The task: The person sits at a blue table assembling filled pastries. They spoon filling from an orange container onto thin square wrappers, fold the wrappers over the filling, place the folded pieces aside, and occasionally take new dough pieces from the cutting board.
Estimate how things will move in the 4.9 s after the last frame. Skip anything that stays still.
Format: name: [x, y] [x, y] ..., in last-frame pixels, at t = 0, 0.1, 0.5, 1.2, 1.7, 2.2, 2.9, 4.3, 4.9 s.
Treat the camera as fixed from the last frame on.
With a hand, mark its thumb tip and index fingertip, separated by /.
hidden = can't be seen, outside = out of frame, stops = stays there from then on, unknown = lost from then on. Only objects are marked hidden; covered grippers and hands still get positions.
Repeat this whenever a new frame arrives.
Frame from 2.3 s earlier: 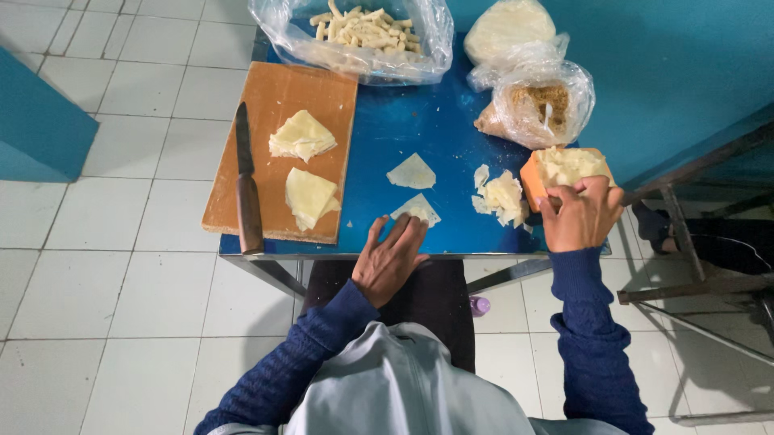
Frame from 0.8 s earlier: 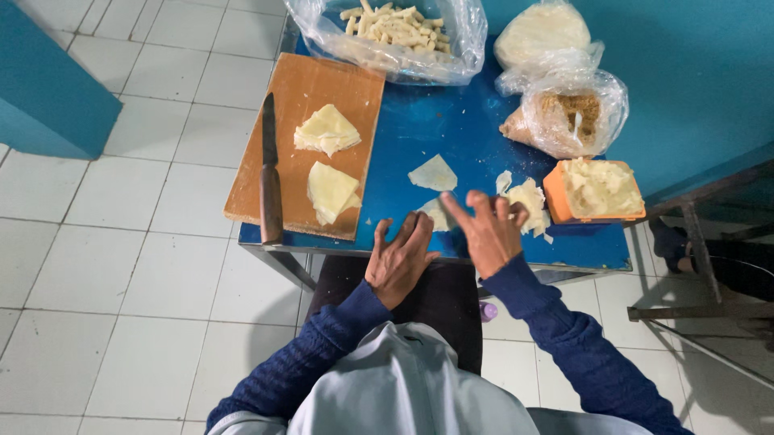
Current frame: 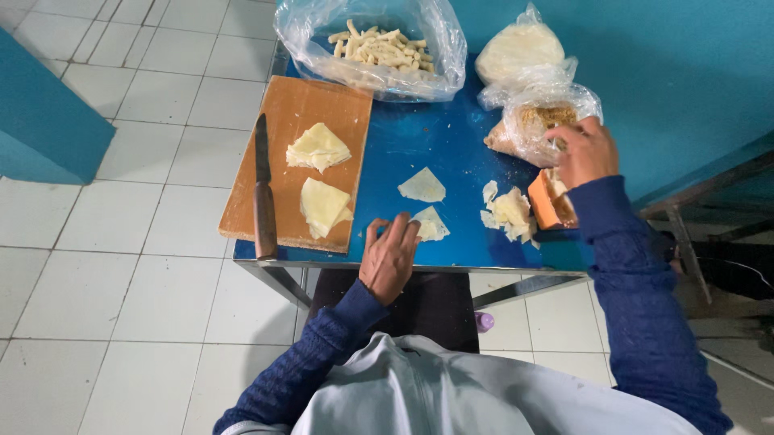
white plastic spoon: [556, 142] [555, 143] [572, 132] [585, 143] [589, 150] [515, 183] [448, 235] [560, 139] [560, 139]
left hand: [419, 240]/[418, 224] [415, 238]/[409, 221] [411, 234]/[398, 224] [405, 227]/[399, 222] [405, 231]/[404, 222] [407, 227]/[403, 208] [414, 222]/[408, 203] [433, 246]/[437, 220] [427, 245]/[424, 218]
right hand: [564, 148]/[557, 140] [555, 149]/[553, 141] [593, 132]/[590, 132] [611, 154]/[612, 150] [616, 165]/[618, 161] [554, 200]/[555, 196] [488, 256]/[472, 246] [447, 233]/[452, 229] [437, 236]/[439, 227]

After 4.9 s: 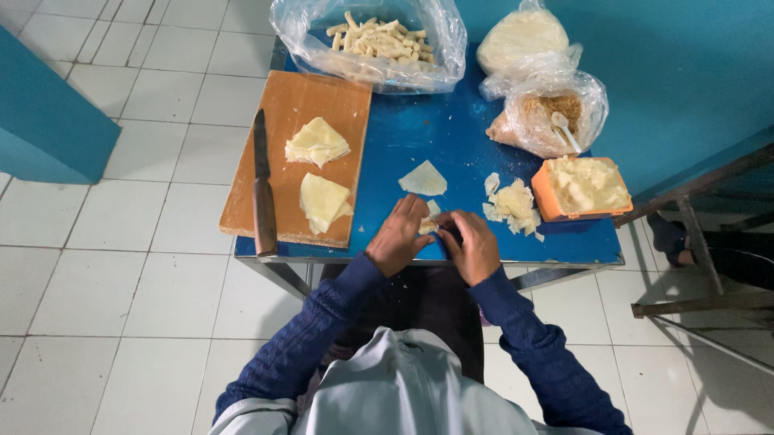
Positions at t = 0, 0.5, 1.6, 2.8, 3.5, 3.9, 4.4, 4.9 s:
thin pastry wrapper: [431, 221] [431, 215] [430, 215] [432, 194] hidden hidden hidden hidden
thin pastry wrapper: [423, 179] [423, 179] [423, 179] [423, 179] [456, 177] [433, 221] stops
left hand: [430, 239]/[426, 211] [424, 213]/[425, 212] [424, 211]/[425, 210] [410, 180]/[405, 171] [455, 179]/[449, 166] [417, 222]/[412, 203] [413, 228]/[409, 204] [413, 231]/[407, 201]
right hand: [440, 229]/[442, 220] [439, 217]/[441, 214] [432, 219]/[437, 212] [450, 201]/[441, 188] [570, 203]/[567, 187] [555, 214]/[564, 210] [553, 221]/[566, 213] [460, 233]/[434, 211]

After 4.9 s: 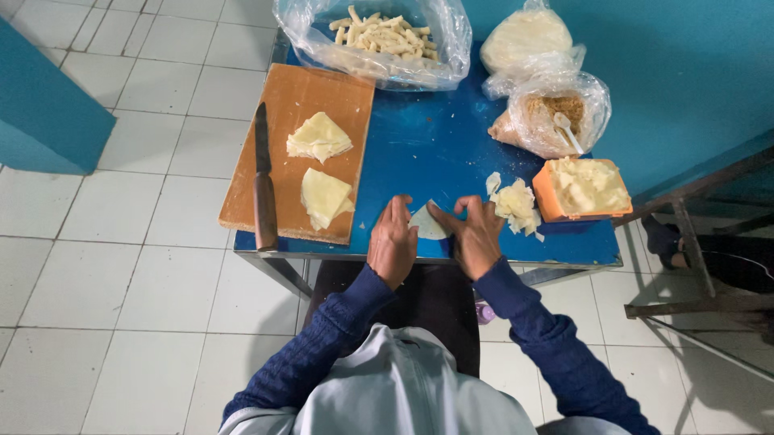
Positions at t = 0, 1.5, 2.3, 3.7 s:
white plastic spoon: [567, 129] [567, 124] [539, 169] [568, 124]
left hand: [413, 229]/[407, 199] [407, 228]/[401, 202] [407, 228]/[400, 201] [425, 237]/[424, 209]
right hand: [459, 232]/[433, 209] [573, 118]/[572, 119] [566, 187]/[555, 179] [526, 180]/[518, 171]

